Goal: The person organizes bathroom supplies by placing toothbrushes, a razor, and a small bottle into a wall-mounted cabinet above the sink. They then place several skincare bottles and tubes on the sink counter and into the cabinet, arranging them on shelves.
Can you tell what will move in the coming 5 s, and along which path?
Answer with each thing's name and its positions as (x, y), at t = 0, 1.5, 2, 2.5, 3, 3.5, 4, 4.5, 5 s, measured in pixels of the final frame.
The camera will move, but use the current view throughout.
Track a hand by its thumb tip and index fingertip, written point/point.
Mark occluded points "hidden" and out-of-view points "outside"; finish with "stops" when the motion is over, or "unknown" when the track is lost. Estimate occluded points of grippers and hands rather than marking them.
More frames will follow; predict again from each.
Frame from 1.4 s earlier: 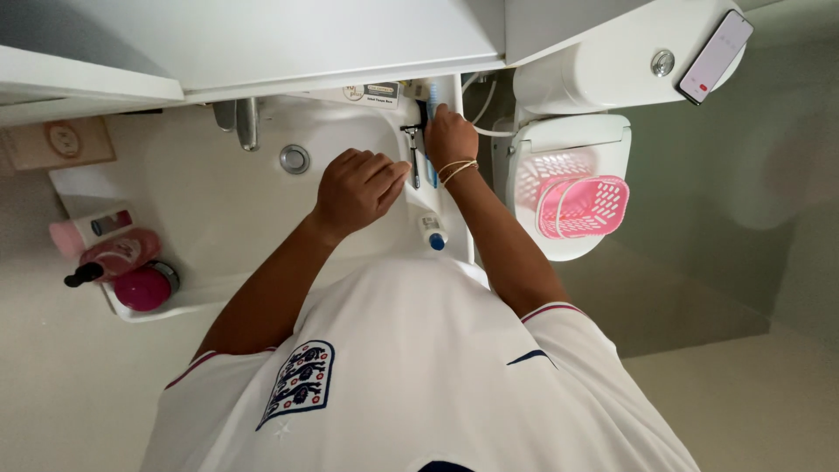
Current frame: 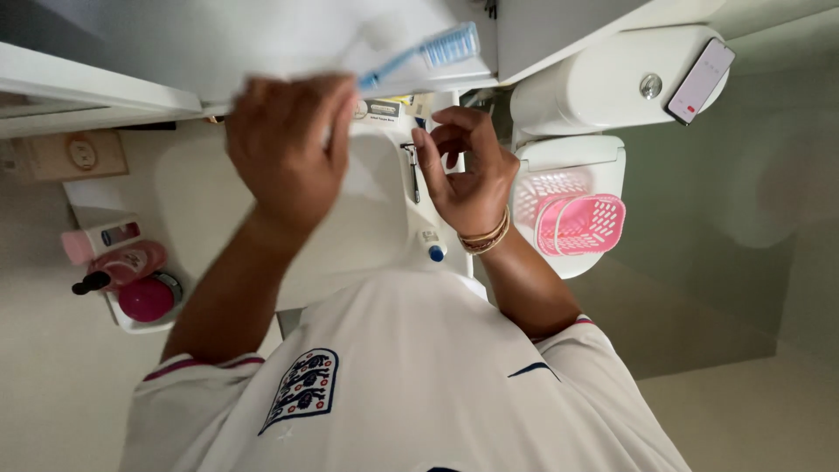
light blue toothbrush: (397, 62) outside outside hidden hidden hidden hidden hidden outside
dark blue toothbrush: (421, 126) (421, 126) (421, 126) (421, 126) (423, 137) (425, 139) (420, 156) (402, 147) (396, 26)
left hand: (351, 91)/(347, 80) outside outside (374, 21)/(362, 14) (394, 174)/(392, 167) (388, 182)/(389, 175) (396, 179)/(395, 160) (390, 163)/(390, 142) (388, 32)/(381, 14)
right hand: (420, 130)/(440, 122) (416, 121)/(427, 113) (415, 123)/(428, 117) (441, 129)/(451, 127) (415, 151)/(428, 152) (422, 137)/(434, 141) (420, 158)/(424, 158) (415, 163)/(414, 157) (414, 159)/(416, 151)

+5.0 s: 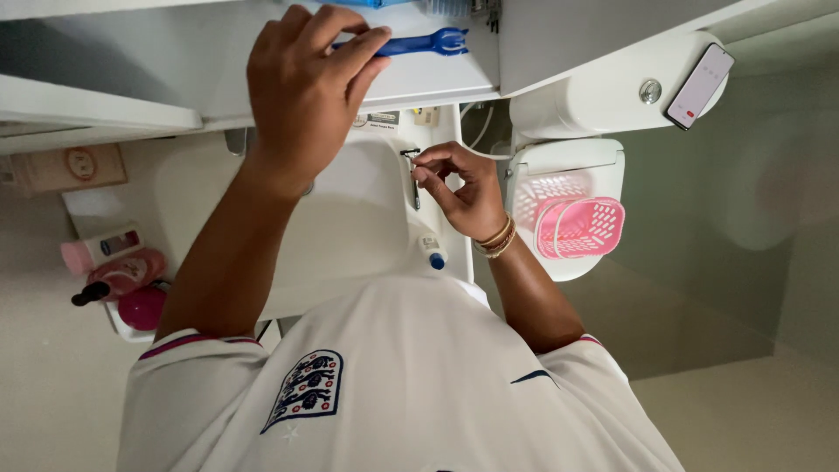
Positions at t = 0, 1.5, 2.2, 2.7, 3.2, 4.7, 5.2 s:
silver and black razor: (414, 180) (413, 176) (412, 178) (406, 173) (399, 55) hidden hidden
left hand: (391, 48)/(384, 32) (393, 171)/(394, 165) (393, 192)/(397, 184) (404, 190)/(397, 173) (366, 54)/(363, 37) outside (398, 158)/(403, 142)
right hand: (416, 171)/(418, 164) (410, 164)/(424, 158) (404, 166)/(418, 164) (409, 167)/(431, 179) (422, 172)/(433, 187) (418, 149)/(428, 158) (426, 126)/(436, 127)

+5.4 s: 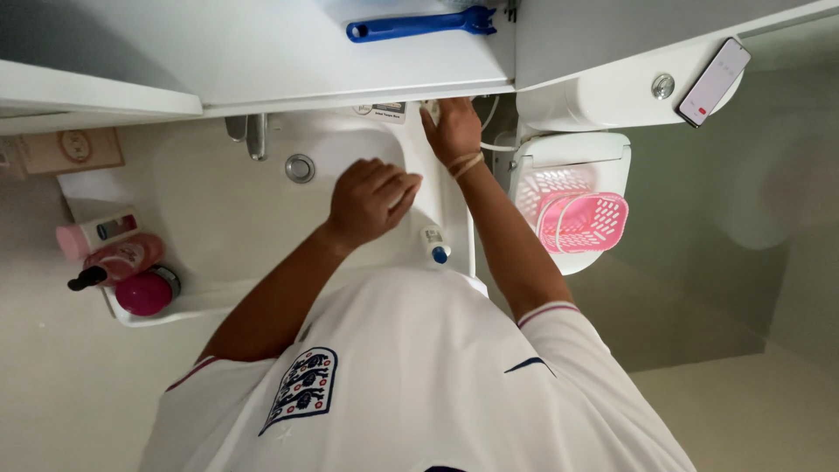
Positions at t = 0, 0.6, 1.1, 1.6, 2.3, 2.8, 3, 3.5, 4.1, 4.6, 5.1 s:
yellow tongue cleaner with card tag: (430, 108) (428, 127) (425, 153) (412, 92) (430, 1) outside (416, 17) stops
small white bottle with blue cap: (435, 245) (435, 245) (435, 245) (435, 245) (435, 245) (435, 245) (435, 245) (435, 245) (438, 249) (442, 234) (380, 216)
left hand: (415, 188)/(416, 182) (404, 180)/(405, 174) (406, 159)/(401, 152) (372, 102)/(366, 74) (404, 10)/(376, 3) (404, 5)/(361, 3) (411, 8)/outside (388, 175)/(384, 168) (405, 218)/(402, 214) (401, 227)/(403, 212) (381, 221)/(368, 194)
right hand: (423, 109)/(434, 96) (431, 96)/(435, 102) (425, 146)/(425, 150) (440, 187)/(446, 177) (419, 161)/(423, 152) (419, 155)/(423, 148) (421, 153)/(424, 145) (443, 158)/(447, 149) (446, 262)/(433, 228) (428, 240)/(430, 219) (383, 225)/(406, 183)

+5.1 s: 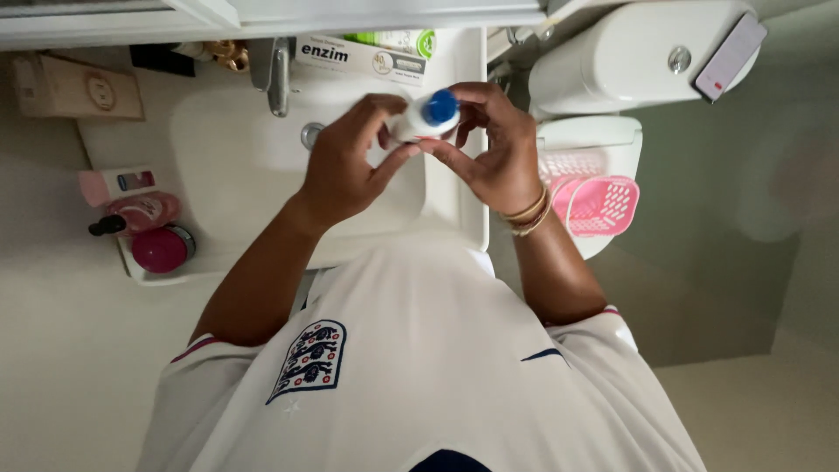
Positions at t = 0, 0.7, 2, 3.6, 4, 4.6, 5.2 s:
small white bottle with blue cap: (425, 118) outside outside stops
left hand: (417, 143)/(405, 115) outside (369, 155)/(379, 144) unknown
right hand: (421, 145)/(447, 98) (429, 150)/(432, 128) (433, 194)/(438, 172) outside outside outside outside

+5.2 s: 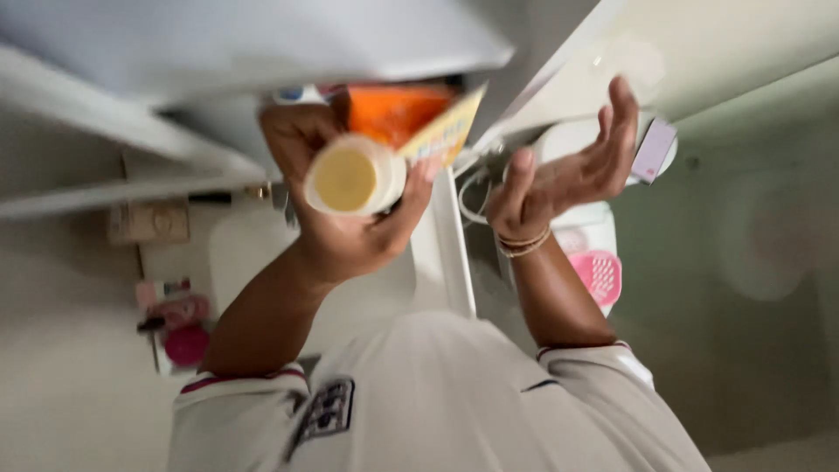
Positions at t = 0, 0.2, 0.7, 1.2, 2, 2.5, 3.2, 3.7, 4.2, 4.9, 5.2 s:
white bottle with yellow cap: (357, 177) (374, 227) (389, 260) (379, 282) (387, 272) (388, 270) (393, 239) (423, 217) (421, 198) stops
orange tube: (397, 115) (394, 197) (403, 244) (380, 261) (388, 248) (387, 246) (383, 221) (388, 228) (399, 210) (406, 198) (409, 200)
pale yellow sunscreen tube: (443, 134) (417, 211) (416, 259) (427, 270) (432, 182) (417, 173) stops
left hand: (420, 159)/(341, 136) (403, 234)/(365, 214) (410, 275)/(385, 253) (393, 279)/(383, 268) (402, 267)/(391, 257) (402, 261)/(391, 254) (407, 237)/(385, 224) (385, 224)/(390, 225) (398, 212)/(397, 205) (407, 202)/(406, 190) (408, 206)/(406, 195)
right hand: (526, 150)/(611, 123) (443, 237)/(450, 201) (415, 285)/(418, 267) (420, 289)/(431, 277) (423, 192)/(431, 187) (414, 183)/(420, 175) (402, 269)/(401, 244) (414, 236)/(426, 216) (417, 211)/(424, 192) (423, 222)/(431, 197) (426, 226)/(434, 203)

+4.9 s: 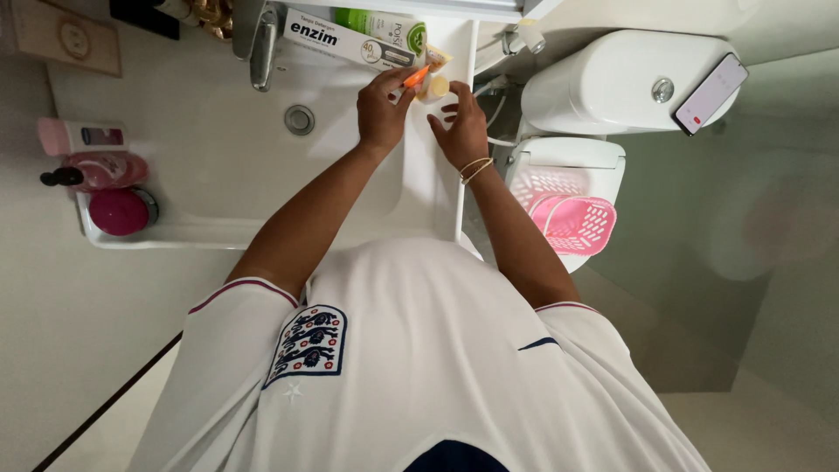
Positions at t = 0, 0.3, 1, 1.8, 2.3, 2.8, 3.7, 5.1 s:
left hand: (415, 86)/(418, 69) (415, 92)/(416, 77) (401, 112)/(398, 92) (374, 164)/(392, 153) unknown
right hand: (429, 119)/(447, 86) (432, 125)/(449, 96) (443, 140)/(456, 116) (532, 86)/(571, 57) unknown

